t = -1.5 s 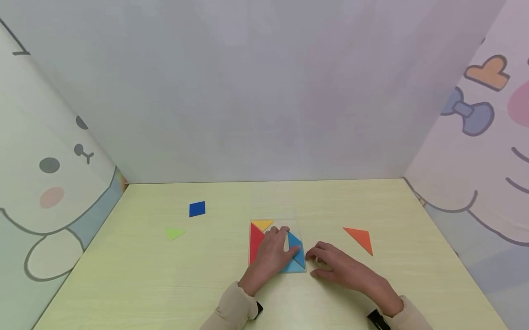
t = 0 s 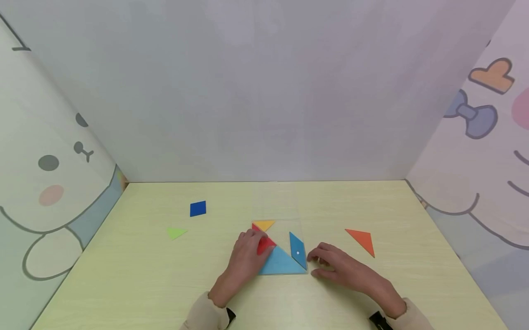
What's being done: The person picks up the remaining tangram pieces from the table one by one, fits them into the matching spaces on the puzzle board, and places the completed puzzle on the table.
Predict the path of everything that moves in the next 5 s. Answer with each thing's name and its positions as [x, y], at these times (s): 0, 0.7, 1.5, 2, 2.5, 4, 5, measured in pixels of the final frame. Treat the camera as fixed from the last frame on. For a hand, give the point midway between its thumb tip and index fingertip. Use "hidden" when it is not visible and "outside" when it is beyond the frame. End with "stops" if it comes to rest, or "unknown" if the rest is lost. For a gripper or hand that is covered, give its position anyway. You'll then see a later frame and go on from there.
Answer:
left hand: [270, 248] [257, 245] [247, 238] [244, 235] [239, 232] [221, 220] [210, 212]

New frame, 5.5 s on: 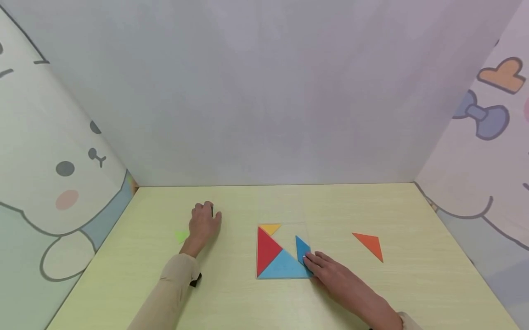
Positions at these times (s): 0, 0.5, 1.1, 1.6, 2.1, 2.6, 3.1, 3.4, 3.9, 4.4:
left hand: [212, 212] [210, 209] [205, 209] [202, 211] stops

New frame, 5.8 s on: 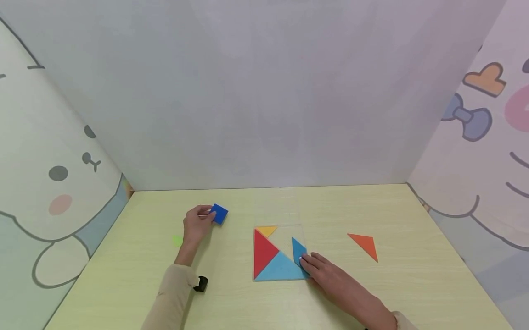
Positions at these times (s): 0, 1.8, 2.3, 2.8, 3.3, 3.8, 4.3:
dark blue square tangram piece: [218, 214] [238, 218] [248, 221] [254, 224] [261, 228] [268, 231] [272, 231]
left hand: [210, 212] [231, 217] [242, 220] [248, 223] [256, 226] [264, 228] [268, 229]

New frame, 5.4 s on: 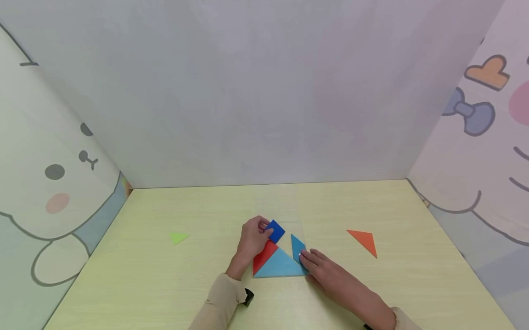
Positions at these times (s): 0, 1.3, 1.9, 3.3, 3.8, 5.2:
left hand: [271, 230] [275, 233] [276, 233] [283, 235] [282, 235] [268, 241]

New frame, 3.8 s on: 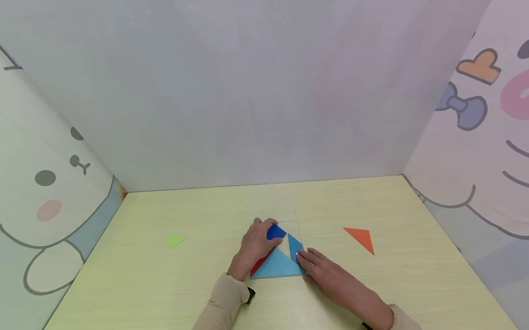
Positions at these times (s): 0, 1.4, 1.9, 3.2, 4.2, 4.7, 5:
left hand: [279, 235] [265, 241] [255, 242] [225, 230] [201, 228] [191, 228] [186, 230]

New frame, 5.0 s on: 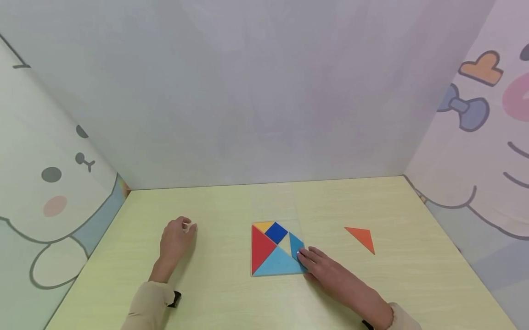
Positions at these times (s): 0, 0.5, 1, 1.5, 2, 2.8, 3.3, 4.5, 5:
small light green triangle tangram piece: [175, 238] [175, 238] [175, 238] [175, 238] [175, 238] [174, 238] [177, 236] [185, 231] [191, 230]
left hand: [188, 228] [179, 227] [172, 230] [169, 238] [169, 238] [169, 237] [170, 236] [176, 233] [184, 232]

